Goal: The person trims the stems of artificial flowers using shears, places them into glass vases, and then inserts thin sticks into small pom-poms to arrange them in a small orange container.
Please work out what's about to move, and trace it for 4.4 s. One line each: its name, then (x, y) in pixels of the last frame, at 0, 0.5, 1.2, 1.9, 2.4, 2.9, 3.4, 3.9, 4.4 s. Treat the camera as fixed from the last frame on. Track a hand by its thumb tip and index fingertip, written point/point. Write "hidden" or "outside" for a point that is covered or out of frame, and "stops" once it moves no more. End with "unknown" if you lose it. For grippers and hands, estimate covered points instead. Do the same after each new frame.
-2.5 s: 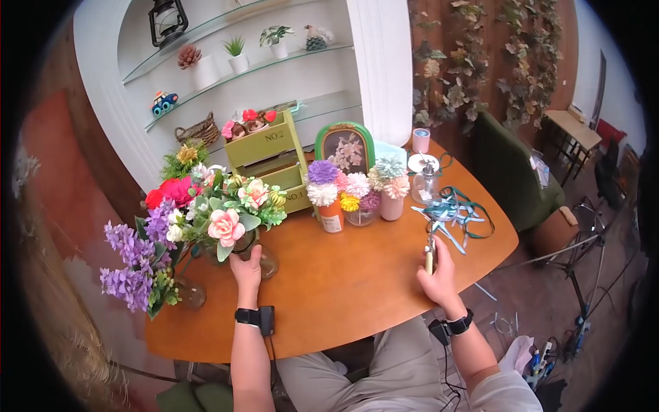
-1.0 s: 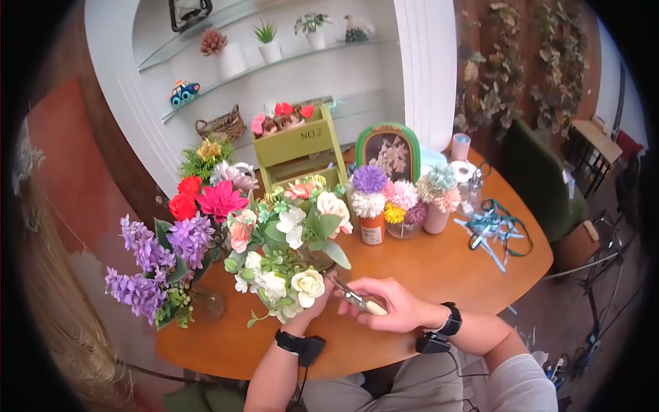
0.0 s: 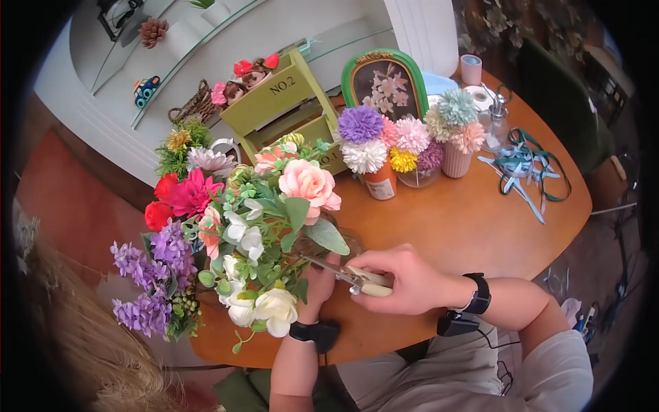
cream-handled pruning shears: (352, 277) (356, 270) (360, 263) (357, 256) (357, 256) (349, 274) (348, 267) (375, 281) hidden
glass vase with pink and white rose bouquet: (270, 235) (273, 231) (272, 231) (271, 230) (269, 231) (271, 232) (264, 233) (283, 237) (331, 213)
left hand: (336, 248)/(330, 247) (332, 252)/(327, 246) (329, 249)/(334, 252) (327, 248)/(333, 248) (330, 248)/(333, 249) (332, 247)/(326, 249) (330, 249)/(326, 250) (337, 254)/(326, 241) (339, 251)/(343, 234)
right hand: (356, 298)/(344, 273) (357, 297)/(347, 296) (360, 290)/(347, 294) (357, 282)/(350, 289) (358, 279)/(350, 287) (348, 297)/(349, 295) (352, 291)/(357, 260) (356, 301)/(355, 252) (369, 255)/(386, 172)

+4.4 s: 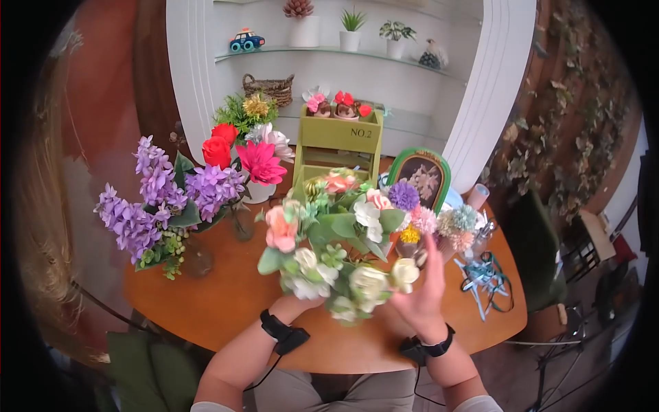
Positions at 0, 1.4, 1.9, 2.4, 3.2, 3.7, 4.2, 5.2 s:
cream-handled pruning shears: hidden (465, 217) (437, 236) (433, 257) (425, 259) (449, 224) (392, 237) (562, 208)
glass vase with pink and white rose bouquet: (338, 245) (339, 245) (313, 242) (282, 237) (278, 236) (295, 247) (333, 249) (357, 246)
left hand: (330, 276)/(336, 266) (328, 273)/(325, 261) (324, 270)/(318, 258) (312, 270)/(300, 250) (319, 273)/(309, 248) (318, 277)/(310, 255) (318, 284)/(313, 264) (334, 257)/(334, 264)
right hand: (381, 281)/(428, 232) (468, 237)/(486, 196) (452, 260)/(461, 228) (443, 274)/(459, 257) (433, 279)/(444, 268) (465, 234)/(475, 204) (427, 229)/(414, 211) (580, 231)/(538, 188)

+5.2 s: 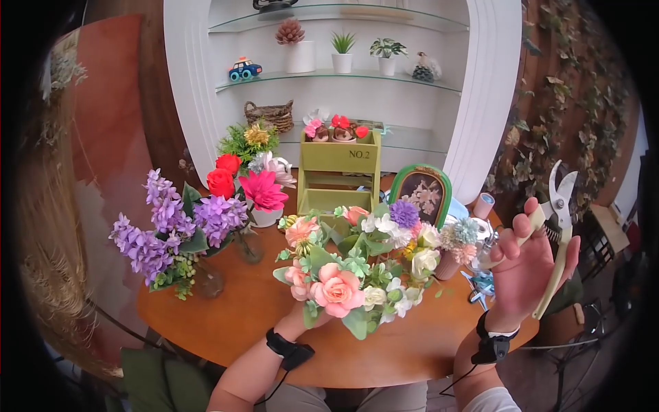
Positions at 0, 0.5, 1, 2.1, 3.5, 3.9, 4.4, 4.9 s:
cream-handled pruning shears: (556, 214) (417, 273) (403, 274) (380, 267) (434, 227) (427, 233) (441, 237) (445, 250)
glass vase with pink and white rose bouquet: (355, 266) (338, 254) (340, 255) (348, 252) (351, 252) (350, 251) (346, 248) (367, 244)
left hand: (334, 277)/(333, 284) (342, 292)/(347, 285) (339, 298)/(344, 288) (346, 298)/(346, 289) (345, 298)/(344, 287) (348, 297)/(344, 286) (319, 280)/(312, 271) (320, 265)/(326, 248)
right hand: (577, 236)/(529, 197) (463, 251)/(378, 288) (445, 268)/(363, 297) (412, 261)/(341, 291) (448, 243)/(451, 200) (444, 248)/(445, 207) (450, 259)/(465, 208) (455, 276)/(476, 223)

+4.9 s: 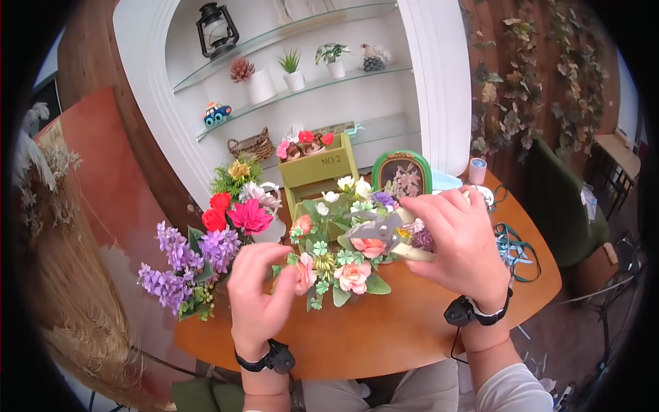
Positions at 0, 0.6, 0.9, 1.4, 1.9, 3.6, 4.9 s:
cream-handled pruning shears: (389, 233) (373, 247) (379, 232) (378, 249) (368, 228) (366, 244) (375, 235)
left hand: (282, 268)/(281, 253) (309, 262)/(303, 249) (301, 263)/(298, 249) (309, 268)/(305, 254) (311, 270)/(306, 254) (322, 277)/(312, 260) (325, 274)/(314, 259)
right hand: (414, 256)/(409, 201) (399, 266)/(382, 220) (405, 253)/(393, 207) (404, 268)/(395, 218) (396, 242)/(385, 200) (391, 263)/(385, 220) (399, 249)/(391, 210)

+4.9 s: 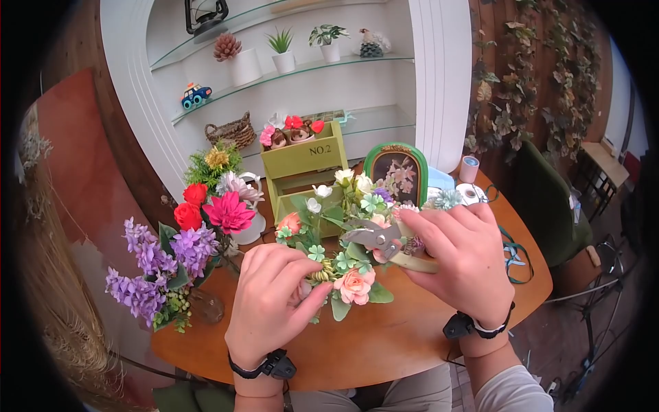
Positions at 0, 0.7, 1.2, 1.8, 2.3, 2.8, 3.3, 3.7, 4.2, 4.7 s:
cream-handled pruning shears: (387, 241) (400, 251) (360, 340) (461, 183) (512, 157) (496, 169) (406, 205) (364, 221) (330, 248) (330, 258)
left hand: (325, 287)/(313, 270) (311, 284)/(307, 267) (273, 260)/(285, 236) (291, 278)/(287, 241) (297, 282)/(283, 251) (294, 277)/(280, 257) (277, 272)/(267, 251) (274, 272)/(272, 256) (274, 289)/(273, 271) (270, 287)/(268, 269)
right hand: (413, 257)/(411, 213) (414, 277)/(426, 215) (398, 333)/(391, 317) (484, 247)/(478, 217) (566, 221)/(495, 206) (512, 237)/(473, 200) (398, 245)/(434, 200) (392, 244)/(384, 199) (371, 249)/(318, 222) (378, 265)/(327, 233)

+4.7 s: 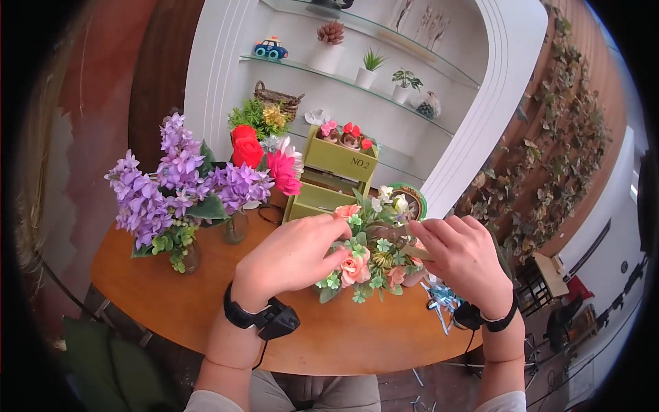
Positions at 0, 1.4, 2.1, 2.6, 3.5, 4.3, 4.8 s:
cream-handled pruning shears: (407, 244) (447, 228) (516, 237) (521, 238) (457, 230) (448, 290) (448, 286)
glass vase with pink and white rose bouquet: (369, 247) (369, 247) (369, 247) (369, 247) (369, 247) (363, 242) (326, 209)
left hand: (347, 252)/(341, 238) (340, 255)/(334, 238) (341, 237)/(349, 220) (339, 240)/(344, 230) (337, 344)/(334, 332) (346, 281)/(347, 267) (321, 250)/(314, 237)
right hand: (435, 258)/(421, 226) (459, 257)/(471, 216) (495, 248)/(527, 229) (502, 250)/(528, 232) (452, 272)/(465, 224) (459, 319)/(455, 271) (459, 316)/(455, 270)

